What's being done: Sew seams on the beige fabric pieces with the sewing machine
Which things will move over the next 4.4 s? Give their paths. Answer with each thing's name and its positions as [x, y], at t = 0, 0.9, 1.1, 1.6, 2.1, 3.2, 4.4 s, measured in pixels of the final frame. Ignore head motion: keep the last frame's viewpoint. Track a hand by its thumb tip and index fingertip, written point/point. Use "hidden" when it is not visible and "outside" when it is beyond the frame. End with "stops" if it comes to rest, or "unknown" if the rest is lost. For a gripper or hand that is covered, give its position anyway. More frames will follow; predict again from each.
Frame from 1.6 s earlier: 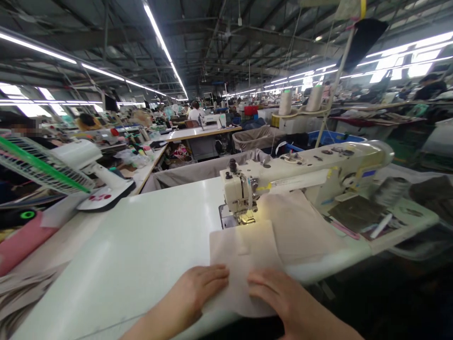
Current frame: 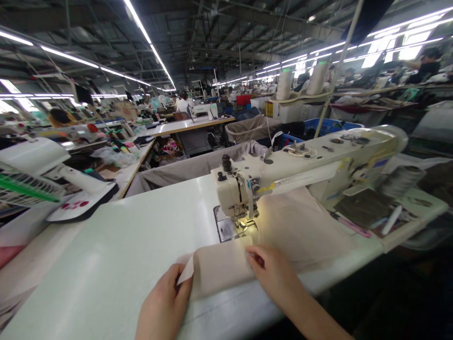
beige fabric piece: [221, 265] [220, 271] [221, 272] [222, 271] [224, 245] [229, 229] [224, 213]
left hand: [189, 273]/[191, 278] [182, 269]/[179, 282] [182, 271]/[179, 283] [181, 272]/[185, 271] [220, 231]/[217, 222] [229, 216]/[233, 208] [234, 236]/[241, 232]
right hand: [250, 256]/[242, 257] [252, 259]/[248, 264] [252, 260]/[248, 262] [252, 258]/[249, 260] [249, 265]/[243, 257] [243, 258]/[240, 250] [241, 248]/[237, 238]

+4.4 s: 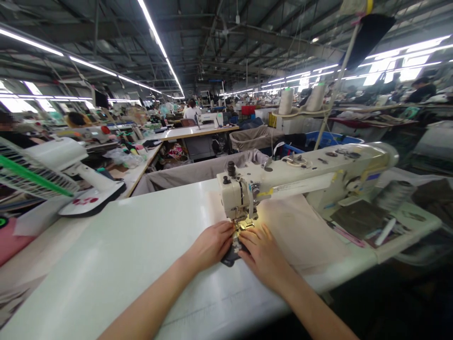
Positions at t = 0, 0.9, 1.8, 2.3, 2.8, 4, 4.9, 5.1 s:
beige fabric piece: [225, 215] [209, 260] [208, 233] [221, 225] [219, 267] [206, 252] [209, 250] [209, 241]
left hand: [233, 238]/[240, 235] [238, 269]/[247, 262] [232, 237]/[237, 231] [225, 234]/[236, 230] [199, 248]/[195, 250] [238, 249]/[242, 237] [241, 268]/[250, 262] [239, 259]/[244, 257]
right hand: [240, 250]/[236, 241] [249, 265]/[243, 260] [240, 251]/[238, 242] [243, 255]/[239, 248] [264, 260]/[247, 258] [255, 256]/[242, 259] [257, 261]/[238, 257] [253, 253]/[237, 251]

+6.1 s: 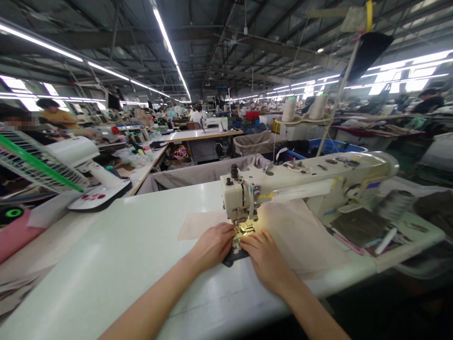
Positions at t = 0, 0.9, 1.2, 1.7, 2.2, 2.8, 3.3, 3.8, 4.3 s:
beige fabric piece: [209, 225] [209, 225] [207, 225] [204, 238] [241, 282] [242, 279] [238, 257] [238, 247] [210, 193]
left hand: [234, 239]/[239, 238] [232, 238]/[239, 233] [232, 237]/[238, 233] [230, 238]/[236, 239] [237, 249]/[242, 247] [238, 254]/[244, 250] [238, 263]/[242, 260] [235, 269]/[242, 258] [219, 241]/[226, 228]
right hand: [251, 249]/[237, 247] [253, 252]/[236, 250] [252, 252]/[236, 249] [249, 253]/[237, 249] [243, 261]/[237, 254] [244, 263]/[240, 255] [244, 259]/[241, 256] [252, 255]/[243, 250] [284, 267]/[271, 261]

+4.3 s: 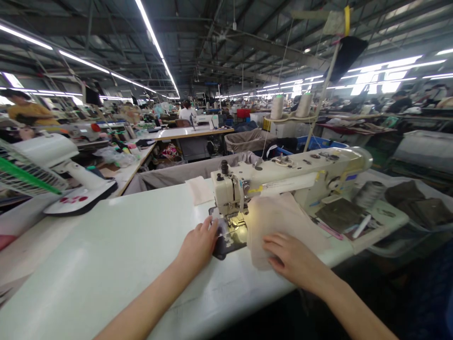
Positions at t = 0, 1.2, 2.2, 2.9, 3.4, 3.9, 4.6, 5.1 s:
beige fabric piece: [279, 230] [216, 271] [210, 262] [211, 261] [214, 261] [209, 262] [208, 265] [210, 250]
left hand: [211, 237]/[219, 224] [184, 300]/[204, 289] [188, 260]/[179, 285] [181, 261]/[181, 272] [180, 263]/[181, 266] [178, 254]/[175, 266] [176, 258]/[175, 269] [197, 247]/[198, 242]
right hand: [274, 257]/[262, 252] [261, 299]/[244, 308] [242, 247]/[245, 234] [239, 254]/[235, 257] [240, 252]/[236, 255] [241, 252]/[236, 253] [243, 254]/[239, 255] [239, 253]/[235, 254]

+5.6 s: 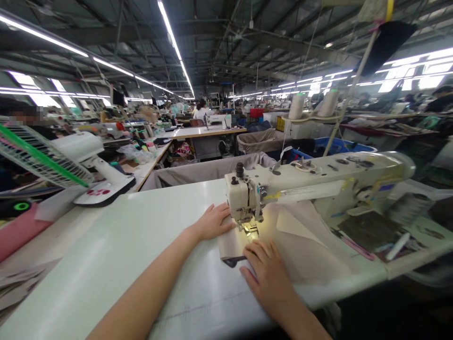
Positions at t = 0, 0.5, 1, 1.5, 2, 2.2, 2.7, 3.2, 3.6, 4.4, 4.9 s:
beige fabric piece: [232, 234] [231, 231] [233, 228] [229, 215] [229, 214] [215, 228] [211, 255] [228, 214] [227, 214] [213, 221] [210, 257]
left hand: [234, 225]/[238, 215] [234, 223]/[240, 214] [241, 261]/[249, 255] [236, 242]/[245, 239] [234, 239]/[242, 232] [237, 252]/[238, 248] [241, 273]/[246, 264] [230, 237]/[232, 227] [230, 241]/[231, 230] [233, 239]/[233, 239] [240, 251]/[245, 248]
right hand: [246, 265]/[242, 256] [246, 261]/[242, 255] [247, 264]/[240, 254] [244, 248]/[238, 242] [246, 257]/[241, 246] [247, 258]/[241, 249] [249, 266]/[244, 259] [249, 265]/[244, 256] [249, 264]/[244, 256] [247, 261]/[240, 251] [247, 262]/[241, 256]

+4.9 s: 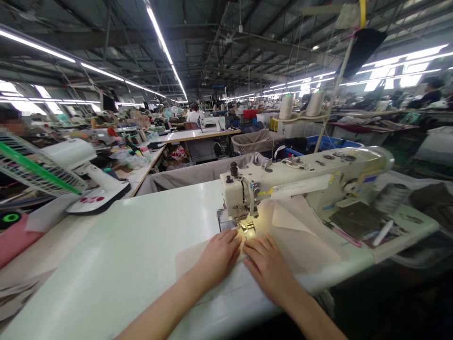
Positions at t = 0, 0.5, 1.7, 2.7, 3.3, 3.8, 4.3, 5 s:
beige fabric piece: [210, 256] [211, 254] [210, 233] [209, 228] [217, 269] [225, 259] [210, 251] [210, 247]
left hand: [238, 248]/[243, 245] [237, 248]/[243, 243] [236, 237]/[241, 236] [234, 233]/[237, 237] [216, 232]/[218, 233] [211, 249]/[215, 249] [237, 250]/[243, 240] [236, 248]/[241, 239]
right hand: [246, 258]/[240, 253] [246, 257]/[240, 252] [244, 250]/[239, 245] [244, 250]/[237, 247] [258, 253]/[246, 246] [269, 275]/[251, 277] [258, 257]/[241, 258] [255, 254]/[241, 254]

